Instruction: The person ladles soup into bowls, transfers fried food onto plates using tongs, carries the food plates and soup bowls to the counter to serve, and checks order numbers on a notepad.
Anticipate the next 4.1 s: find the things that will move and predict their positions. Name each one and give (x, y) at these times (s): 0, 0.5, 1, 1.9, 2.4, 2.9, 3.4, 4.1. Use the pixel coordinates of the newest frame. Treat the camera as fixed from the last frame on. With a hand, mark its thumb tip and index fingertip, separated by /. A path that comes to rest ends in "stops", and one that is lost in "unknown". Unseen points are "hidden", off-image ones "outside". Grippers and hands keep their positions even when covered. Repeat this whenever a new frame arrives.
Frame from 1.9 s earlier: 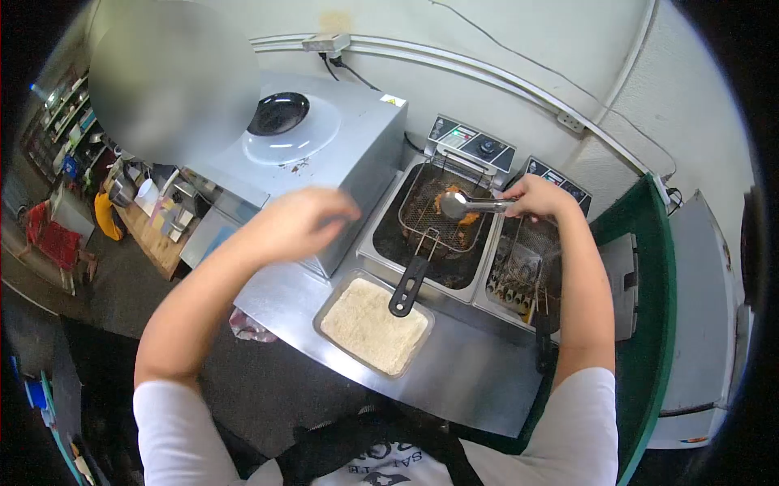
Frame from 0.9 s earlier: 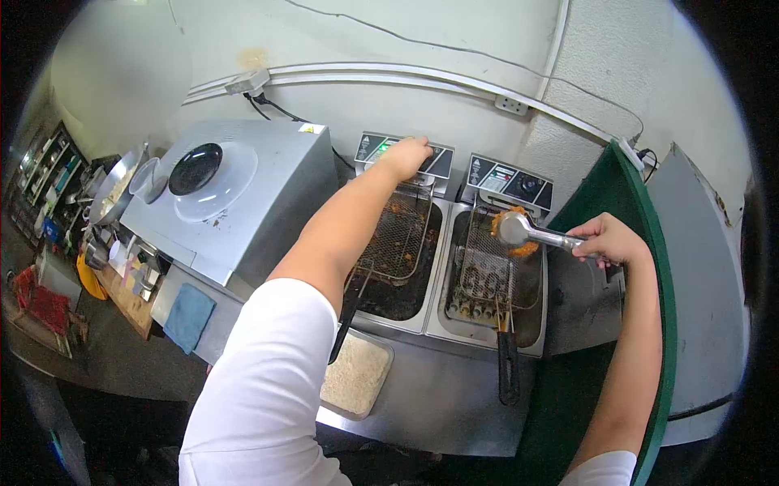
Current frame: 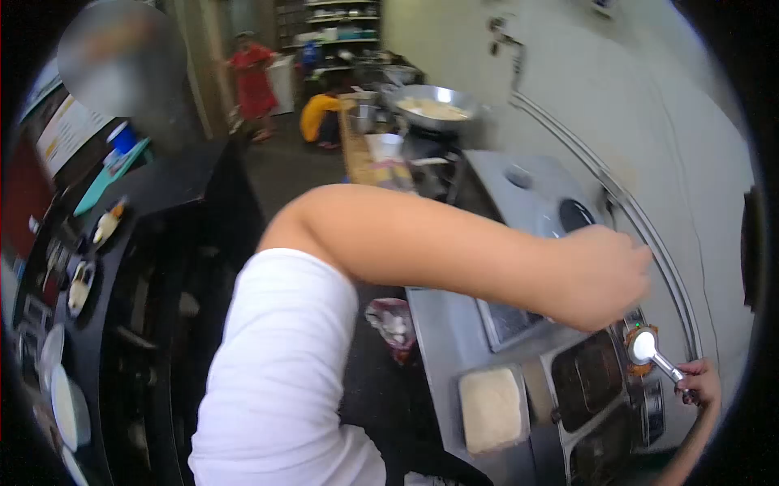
metal tongs: (661, 361) (293, 122) (142, 161) (123, 190) (119, 188) (118, 186) (113, 185) (111, 173)
breaded fried food piece: (640, 349) (243, 146) (128, 178) (116, 206) stops
left hand: (604, 328)/(610, 301) (118, 241)/(118, 227) (84, 240)/(81, 238) (80, 236)/(79, 234) (82, 229)/(81, 227) stops
right hand: (680, 397)/(679, 380) (309, 113)/(313, 111) (151, 147)/(150, 152) (127, 181)/(129, 187) (123, 180)/(126, 183) (121, 178)/(123, 180) (115, 177)/(119, 176) (119, 168)/(119, 164)

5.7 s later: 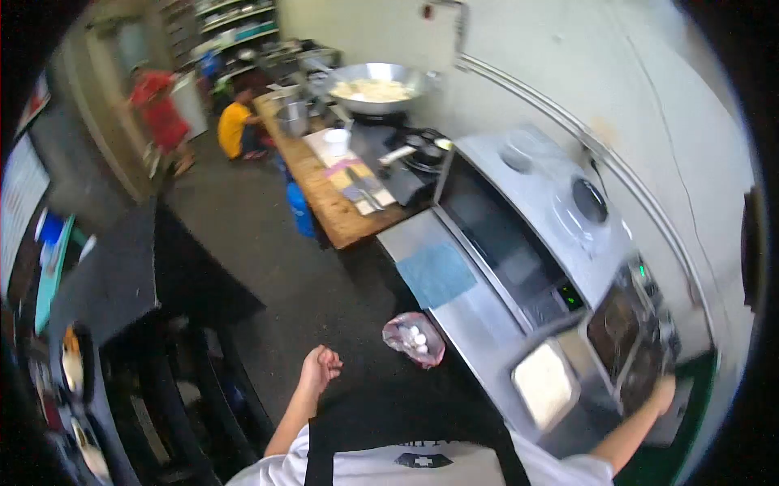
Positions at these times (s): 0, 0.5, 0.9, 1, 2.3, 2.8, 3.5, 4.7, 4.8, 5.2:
breaded fried food piece: (69, 334) (69, 334) (69, 334) (69, 334) (68, 333) (74, 329) (104, 352) (88, 301) (86, 306) (77, 322)
black plate with fried food, rice and egg: (73, 362) (73, 362) (73, 362) (73, 362) (72, 363) (76, 363) (103, 385) (88, 333) (86, 336) (78, 348)
black plate with shredded beef, rice and egg: (90, 450) (90, 450) (90, 450) (90, 450) (92, 451) (101, 457) (102, 463) stops

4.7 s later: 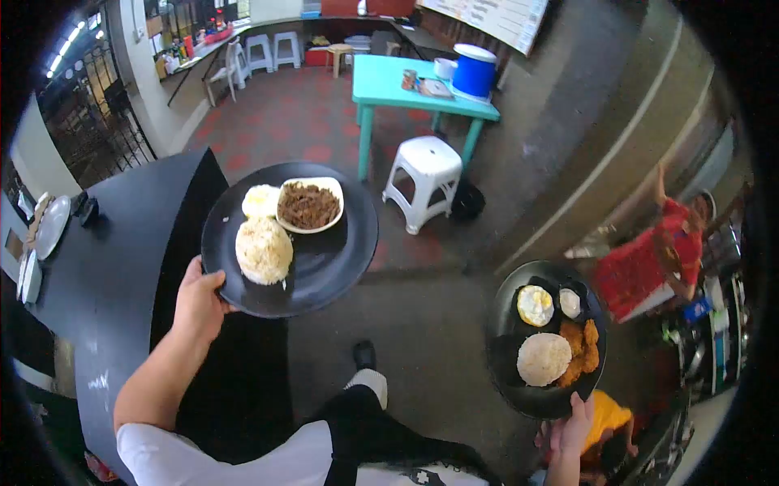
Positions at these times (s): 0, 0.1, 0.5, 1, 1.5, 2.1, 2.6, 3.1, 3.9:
breaded fried food piece: (590, 355) (583, 326) (557, 251) (508, 165) (455, 137) (385, 63) (351, 43) (337, 29) (323, 29)
black plate with fried food, rice and egg: (547, 340) (542, 308) (518, 231) (470, 154) (418, 125) (361, 58) (332, 39) (323, 27) (312, 27)
black plate with shredded beef, rice and egg: (290, 239) (289, 234) (288, 224) (285, 222) (278, 168) (282, 78) (278, 47) (279, 39) (280, 36)
left hand: (221, 273)/(221, 253) (222, 275)/(219, 255) (232, 278)/(221, 260) (251, 284)/(232, 275) (250, 207)/(235, 202) (266, 91)/(258, 91) (265, 52)/(260, 53) (270, 41)/(266, 43) (272, 37)/(270, 38)
right hand: (574, 395)/(581, 377) (570, 368)/(576, 352) (551, 286)/(553, 274) (509, 195)/(509, 187) (456, 163)/(458, 159) (385, 74)/(388, 74) (348, 50)/(351, 50) (335, 34)/(337, 34) (321, 31)/(322, 32)

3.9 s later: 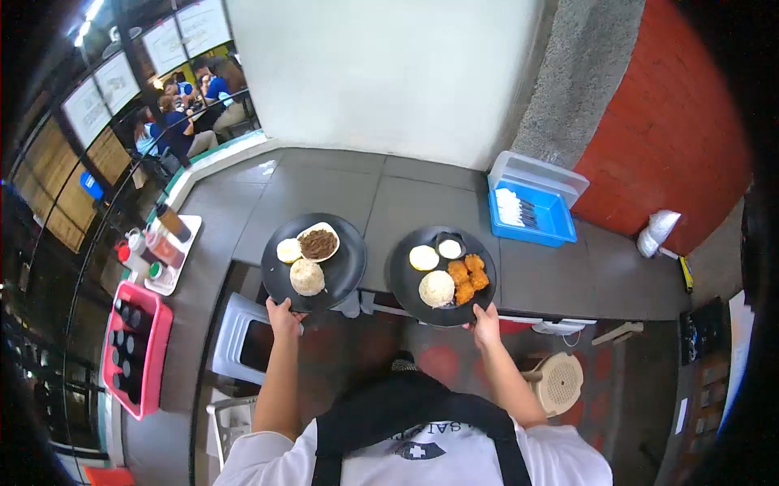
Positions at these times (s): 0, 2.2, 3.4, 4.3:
breaded fried food piece: (478, 279) (456, 242) hidden hidden
black plate with fried food, rice and egg: (442, 276) (430, 229) hidden hidden
black plate with shredded beef, rice and egg: (314, 261) (308, 237) (308, 237) hidden
left hand: (287, 298)/(277, 290) (386, 257)/(387, 244) outside outside
right hand: (475, 304)/(475, 298) (517, 271)/(516, 264) (357, 381)/(358, 374) outside

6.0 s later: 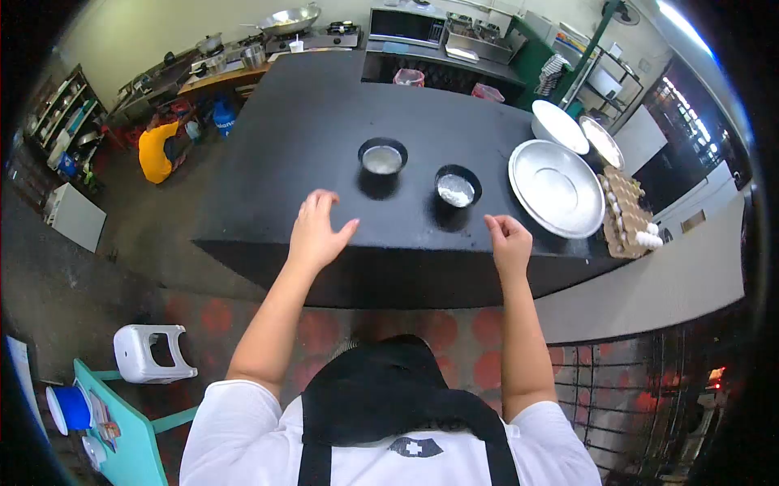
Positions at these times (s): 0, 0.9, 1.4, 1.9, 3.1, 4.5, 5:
small black soup bowl: (382, 158) (383, 155) (294, 294) outside hidden hidden hidden
small black soup bowl: (458, 187) (450, 187) (373, 237) outside hidden hidden hidden
left hand: (352, 223)/(334, 203) (398, 170)/(376, 131) (319, 314)/(259, 284) outside unknown
right hand: (490, 223)/(490, 221) (456, 200)/(452, 147) (385, 267)/(350, 203) outside unknown

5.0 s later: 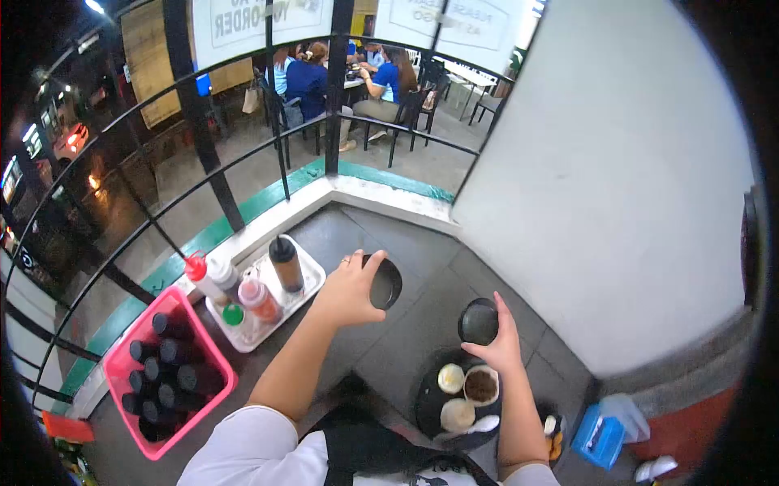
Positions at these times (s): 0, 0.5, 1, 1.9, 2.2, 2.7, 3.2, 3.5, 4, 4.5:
black plate with fried food, rice and egg: (549, 434) (549, 434) (549, 434) (549, 434) (549, 434) (549, 434) (549, 434) (549, 434) (528, 447) (528, 444)
black plate with shredded beef, rice and egg: (461, 399) (461, 399) (461, 399) (461, 399) (461, 399) (461, 399) (461, 399) (461, 399) (465, 398) (426, 332)
small black soup bowl: (379, 282) (371, 193) (371, 178) stops
small black soup bowl: (480, 322) (424, 226) (407, 193) stops
napkin-wrapped cutlery: (472, 429) (472, 429) (472, 429) (472, 429) (472, 429) (472, 429) (472, 429) (472, 429) (472, 429) (442, 363)
left hand: (378, 312)/(382, 255) (371, 211)/(368, 170) (370, 190)/(369, 159) (370, 183)/(365, 160) (372, 184)/(363, 160) (432, 201)/(431, 194) (487, 405)/(483, 398) (428, 411)/(425, 402) (424, 416)/(423, 406) (387, 359)/(383, 348)
right hand: (467, 347)/(498, 294) (412, 237)/(431, 197) (393, 201)/(411, 166) (390, 199)/(408, 163) (395, 215)/(401, 190) (431, 339)/(425, 336) (532, 406)/(528, 407) outside outside/(528, 484) (524, 478)/(524, 475)

